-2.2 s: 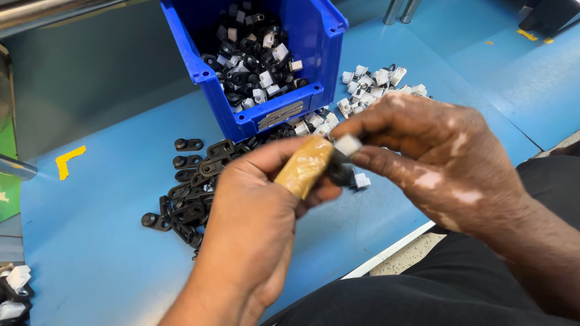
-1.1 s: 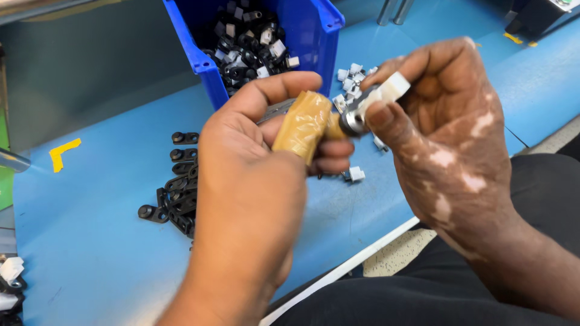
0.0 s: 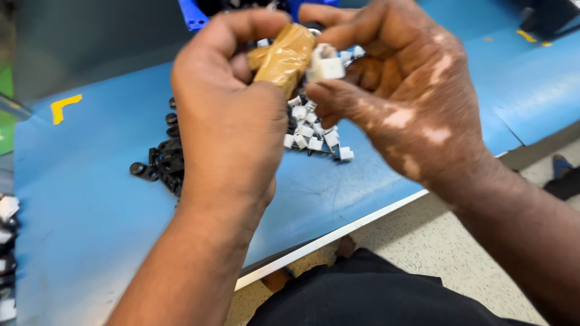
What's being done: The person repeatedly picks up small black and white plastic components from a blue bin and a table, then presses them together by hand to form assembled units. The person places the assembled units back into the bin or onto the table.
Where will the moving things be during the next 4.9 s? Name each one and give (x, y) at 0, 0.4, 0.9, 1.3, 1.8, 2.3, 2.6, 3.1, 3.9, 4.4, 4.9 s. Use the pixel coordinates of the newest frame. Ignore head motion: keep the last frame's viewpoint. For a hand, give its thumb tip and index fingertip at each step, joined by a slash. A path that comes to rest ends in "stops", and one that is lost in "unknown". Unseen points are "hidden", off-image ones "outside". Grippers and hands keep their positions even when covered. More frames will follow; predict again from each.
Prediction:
white plastic connector with metal tab: (326, 65) (401, 45) (413, 66) hidden hidden hidden hidden hidden hidden hidden hidden
black oval rubber cover: (367, 40) (390, 27) (403, 68) hidden hidden hidden hidden hidden hidden hidden hidden
white plastic connector with metal tab: hidden hidden hidden hidden (362, 126) (345, 86) (338, 84) (339, 67) (355, 59) (350, 67) (317, 109)
black oval rubber cover: hidden hidden hidden hidden (326, 146) (328, 115) (318, 115) (353, 104) (335, 79) (313, 86) (291, 93)
left hand: (295, 48)/outside (340, 77)/(340, 18) (379, 69)/(370, 47) (285, 120)/(278, 103) (310, 148)/(314, 124) (301, 108)/(314, 106) (290, 107)/(308, 109) (336, 86)/(323, 50) (331, 81)/(313, 53) (283, 88)/(267, 64) (268, 115)/(264, 81)
right hand: (315, 81)/(332, 49) (390, 86)/(423, 22) (386, 100)/(394, 36) (397, 73)/(403, 44) (365, 131)/(361, 125) (354, 103)/(349, 69) (347, 99)/(344, 71) (346, 81)/(336, 67) (347, 86)/(367, 36) (313, 89)/(329, 63) (303, 132)/(321, 89)

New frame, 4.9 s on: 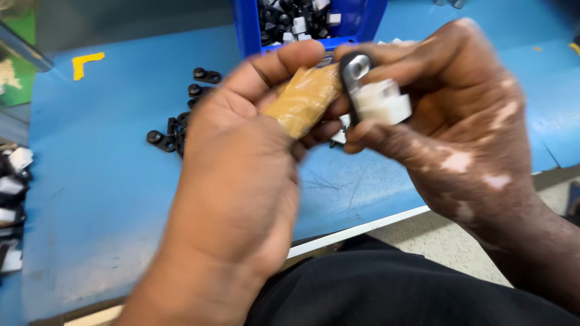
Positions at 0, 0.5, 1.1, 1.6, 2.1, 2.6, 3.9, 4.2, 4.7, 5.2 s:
white plastic connector with metal tab: (382, 101) (376, 130) (382, 217) hidden hidden hidden hidden hidden hidden hidden
black oval rubber cover: (352, 77) (359, 110) hidden hidden hidden hidden hidden hidden hidden hidden
white plastic connector with metal tab: hidden hidden hidden hidden (370, 134) (382, 117) (424, 52) (444, 60) (474, 62) (474, 42)
black oval rubber cover: hidden hidden hidden hidden (317, 152) (368, 134) (398, 68) (409, 113) (410, 81) (411, 50)
left hand: (317, 99)/(317, 58) (329, 146)/(335, 83) (312, 174)/(308, 154) (302, 109)/(301, 102) (308, 148)/(312, 127) (351, 138)/(358, 123) (381, 91)/(374, 27) (411, 66)/(414, 3) (379, 109)/(364, 77) (368, 89)/(352, 55)
right hand: (362, 127)/(391, 78) (352, 169)/(386, 98) (373, 218)/(369, 192) (338, 160)/(330, 140) (367, 138)/(369, 128) (384, 128)/(375, 106) (427, 81)/(441, 25) (439, 93)/(467, 47) (437, 89)/(457, 41) (438, 61)/(437, 49)

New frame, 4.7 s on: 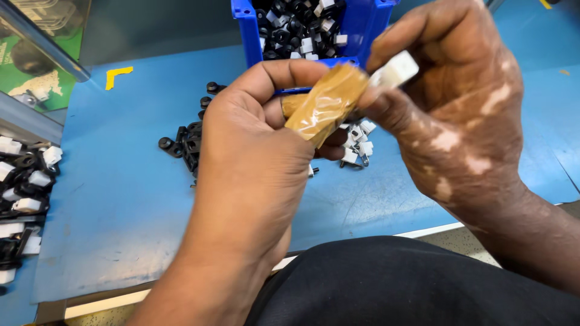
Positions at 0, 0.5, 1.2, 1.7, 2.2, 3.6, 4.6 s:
white plastic connector with metal tab: (394, 72) (405, 55) (366, 92) (354, 176) hidden hidden hidden
black oval rubber cover: (348, 90) (350, 61) (367, 57) (341, 174) hidden hidden hidden
white plastic connector with metal tab: hidden hidden hidden hidden hidden (331, 105) (360, 69)
black oval rubber cover: hidden hidden hidden hidden hidden (302, 111) (333, 110)
left hand: (327, 115)/(316, 85) (315, 96)/(301, 66) (326, 104)/(321, 59) (285, 156)/(286, 120) (292, 138)/(295, 133) (292, 129)/(313, 108) (335, 74)/(335, 17)
right hand: (359, 97)/(385, 54) (372, 72)/(378, 61) (342, 139)/(391, 69) (347, 190)/(350, 162) (304, 167)/(299, 133) (345, 121)/(342, 89) (346, 102)/(365, 42)

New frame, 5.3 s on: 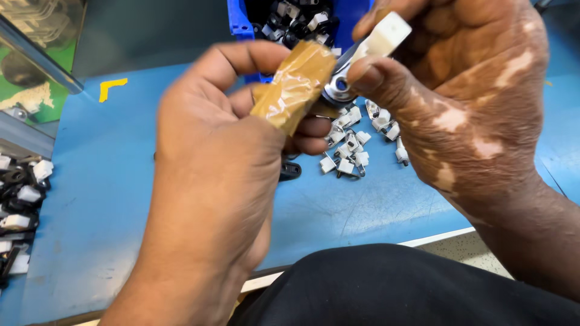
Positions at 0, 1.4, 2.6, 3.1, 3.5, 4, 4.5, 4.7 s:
white plastic connector with metal tab: (382, 40) (357, 93) (329, 73) hidden hidden hidden hidden hidden
black oval rubber cover: (339, 80) (335, 71) (314, 66) hidden hidden hidden hidden hidden
white plastic connector with metal tab: hidden hidden hidden (322, 156) (330, 135) (332, 134) (334, 77) (330, 97)
black oval rubber cover: hidden hidden hidden hidden (322, 154) (303, 126) (325, 113) (325, 126)
left hand: (301, 89)/(291, 71) (306, 85)/(300, 58) (282, 172)/(278, 157) (284, 172)/(288, 154) (305, 163)/(311, 132) (291, 137)/(318, 142) (306, 123)/(309, 74) (293, 98)/(305, 77)
right hand: (361, 75)/(383, 61) (344, 136)/(375, 71) (360, 108)/(369, 56) (338, 161)/(330, 153) (332, 143)/(334, 133) (346, 146)/(343, 113) (333, 92)/(332, 68) (333, 107)/(333, 72)

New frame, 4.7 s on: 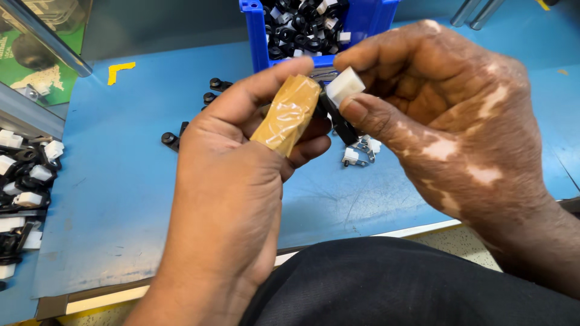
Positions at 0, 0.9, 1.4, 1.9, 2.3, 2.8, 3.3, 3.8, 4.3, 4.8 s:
white plastic connector with metal tab: (344, 87) (368, 88) (417, 47) (434, 33) (412, 67) (373, 107) (395, 93) (365, 67) hidden hidden
black oval rubber cover: (338, 118) (352, 131) (367, 87) (376, 53) (369, 56) (370, 73) (384, 65) (362, 50) hidden hidden
black oval rubber cover: hidden hidden hidden hidden hidden hidden hidden hidden (324, 143) (294, 139)
left hand: (306, 88)/(318, 65) (345, 100)/(347, 80) (340, 97)/(342, 69) (353, 47)/outside (344, 69)/(333, 16) (347, 78)/(347, 31) (347, 111)/(348, 61) (280, 164)/(278, 147) (306, 154)/(309, 133) (280, 149)/(294, 130)
right hand: (348, 97)/(348, 60) (377, 116)/(394, 71) (392, 83)/(415, 39) (412, 60)/(409, 45) (385, 80)/(413, 52) (342, 141)/(406, 66) (359, 135)/(421, 79) (398, 65)/(413, 28) (365, 163)/(358, 153) (375, 123)/(367, 108)

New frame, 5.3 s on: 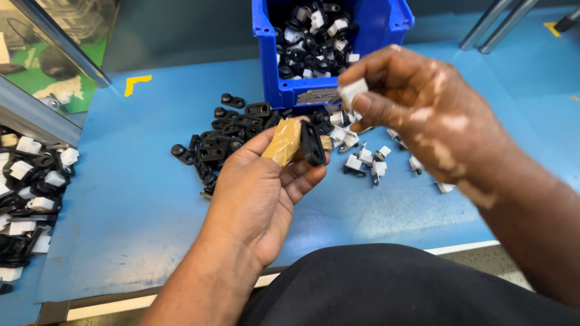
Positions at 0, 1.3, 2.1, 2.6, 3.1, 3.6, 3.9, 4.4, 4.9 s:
white plastic connector with metal tab: (353, 94) (367, 93) (417, 60) (407, 68) (322, 111) (329, 113) (328, 41) hidden hidden
black oval rubber cover: (312, 143) (345, 119) (361, 74) (336, 79) (310, 84) (318, 86) (313, 37) hidden hidden
pile of black rubber covers: (231, 138) (231, 138) (231, 138) (231, 138) (231, 138) (231, 138) (231, 138) (253, 160) (254, 151)
left hand: (293, 140)/(308, 126) (326, 112)/(336, 80) (331, 97)/(314, 68) (338, 65)/(322, 38) (284, 93)/(280, 67) (289, 131)/(282, 103) (236, 153)/(237, 141) (289, 168)/(273, 136) (319, 184)/(305, 145)
right hand: (356, 108)/(351, 90) (355, 115)/(379, 75) (391, 85)/(388, 81) (367, 60)/(367, 85) (314, 149)/(339, 91) (304, 166)/(326, 119) (347, 100)/(354, 46) (345, 185)/(343, 155) (357, 180)/(361, 142)

